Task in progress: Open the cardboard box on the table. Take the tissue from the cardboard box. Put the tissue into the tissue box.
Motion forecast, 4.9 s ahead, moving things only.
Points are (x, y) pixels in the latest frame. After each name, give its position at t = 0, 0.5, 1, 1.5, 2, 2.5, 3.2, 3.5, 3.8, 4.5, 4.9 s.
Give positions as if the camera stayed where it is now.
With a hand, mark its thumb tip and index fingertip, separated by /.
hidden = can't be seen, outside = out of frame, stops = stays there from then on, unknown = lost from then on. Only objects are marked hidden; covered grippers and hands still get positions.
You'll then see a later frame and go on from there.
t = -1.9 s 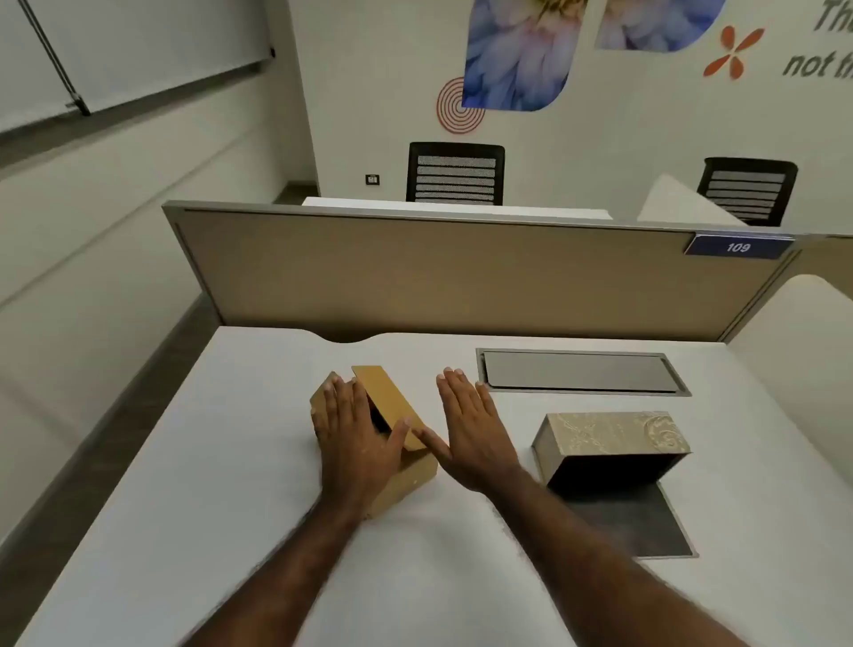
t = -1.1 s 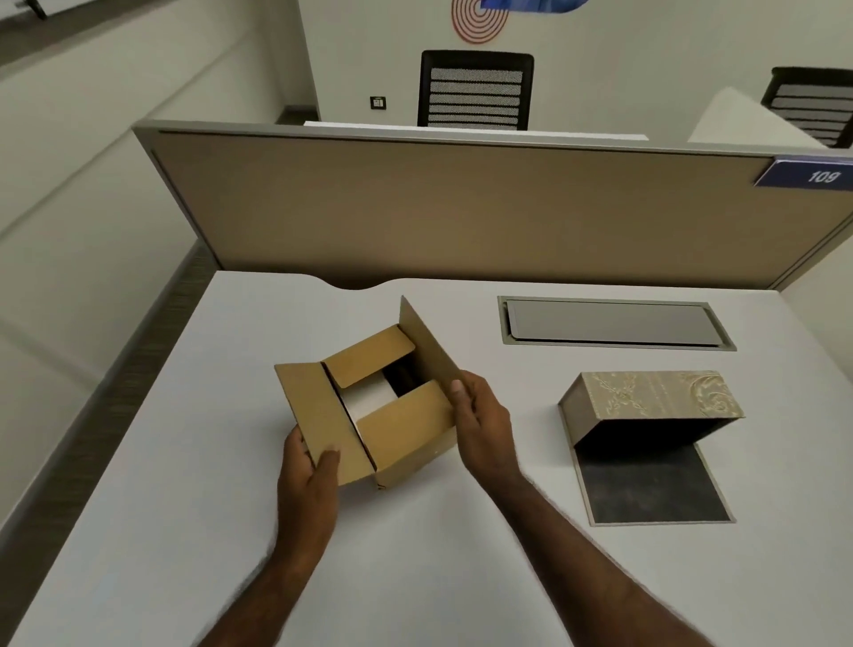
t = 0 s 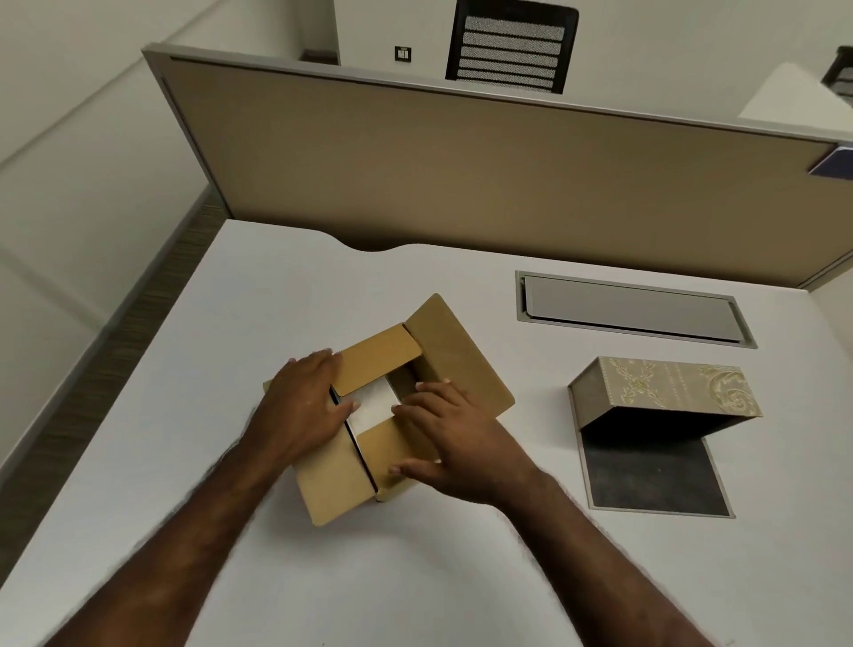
white tissue stack: (373, 406) (373, 406) (373, 406) (376, 421) (372, 420) (371, 424) (442, 438) (560, 504) (672, 543) (788, 551) (788, 549)
left hand: (359, 398)/(334, 350) (321, 333)/(303, 317) (321, 380)/(300, 354) (328, 392)/(308, 373) (328, 392)/(309, 375) (326, 392)/(306, 374) (324, 312)/(355, 345) (495, 353)/(478, 375) (606, 426)/(578, 443) (722, 477)/(669, 473) (719, 478)/(691, 476)
right hand: (394, 461)/(398, 404) (446, 518)/(443, 499) (419, 408)/(428, 387) (358, 417)/(398, 408) (349, 420)/(384, 415) (363, 419)/(375, 419) (445, 406)/(431, 417) (548, 475)/(522, 471) (641, 513)/(613, 506) (751, 533)/(714, 524) (758, 536)/(714, 528)

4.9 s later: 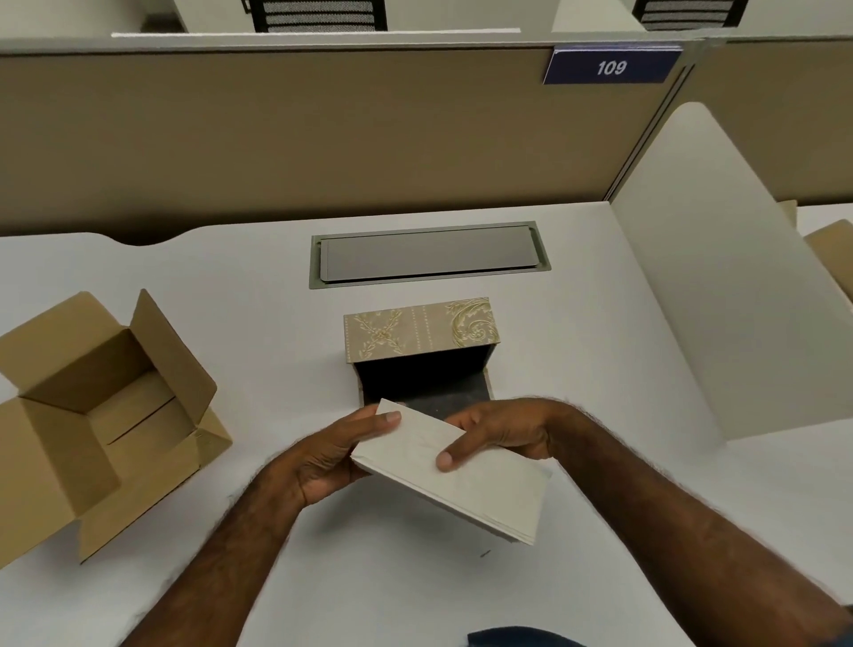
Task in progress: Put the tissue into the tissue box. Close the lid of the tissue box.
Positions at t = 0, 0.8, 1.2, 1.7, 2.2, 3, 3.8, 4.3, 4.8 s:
white tissue stack: (452, 470) (430, 412) (426, 406) (429, 405) (427, 405) (429, 406) (427, 414) stops
beige patterned tissue box: (421, 355) (421, 355) (421, 355) (421, 355) (421, 355) (421, 355) (423, 358) (425, 378) (426, 376)
left hand: (401, 417)/(409, 416) (379, 395)/(378, 397) (373, 393)/(377, 392) (378, 401)/(383, 398) (377, 406)/(373, 400) (363, 387)/(370, 398) (343, 370)/(349, 362) (358, 395)/(354, 382) (373, 419)/(360, 383)
right hand: (441, 462)/(429, 460) (489, 389)/(480, 394) (483, 380)/(476, 387) (498, 370)/(491, 378) (497, 378)/(486, 371) (493, 385)/(499, 365) (460, 352)/(482, 299) (461, 407)/(482, 330) (465, 417)/(477, 330)

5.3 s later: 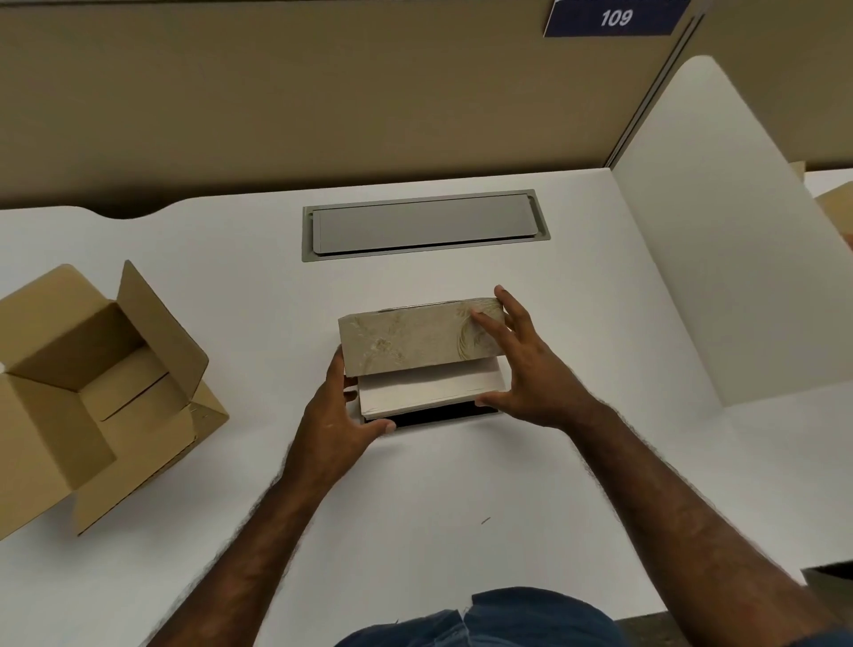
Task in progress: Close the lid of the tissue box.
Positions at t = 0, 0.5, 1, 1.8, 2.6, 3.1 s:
beige patterned tissue box: (424, 352) (424, 355) (425, 360) (427, 375) (426, 357) (421, 315)
left hand: (401, 425)/(350, 343) (388, 410)/(350, 353) (385, 409)/(352, 370) (385, 428)/(355, 389) (396, 400)/(343, 344) (391, 341)/(345, 304)
right hand: (473, 398)/(476, 307) (479, 395)/(479, 315) (482, 400)/(498, 330) (484, 416)/(490, 380) (465, 383)/(478, 338) (454, 340)/(471, 303)

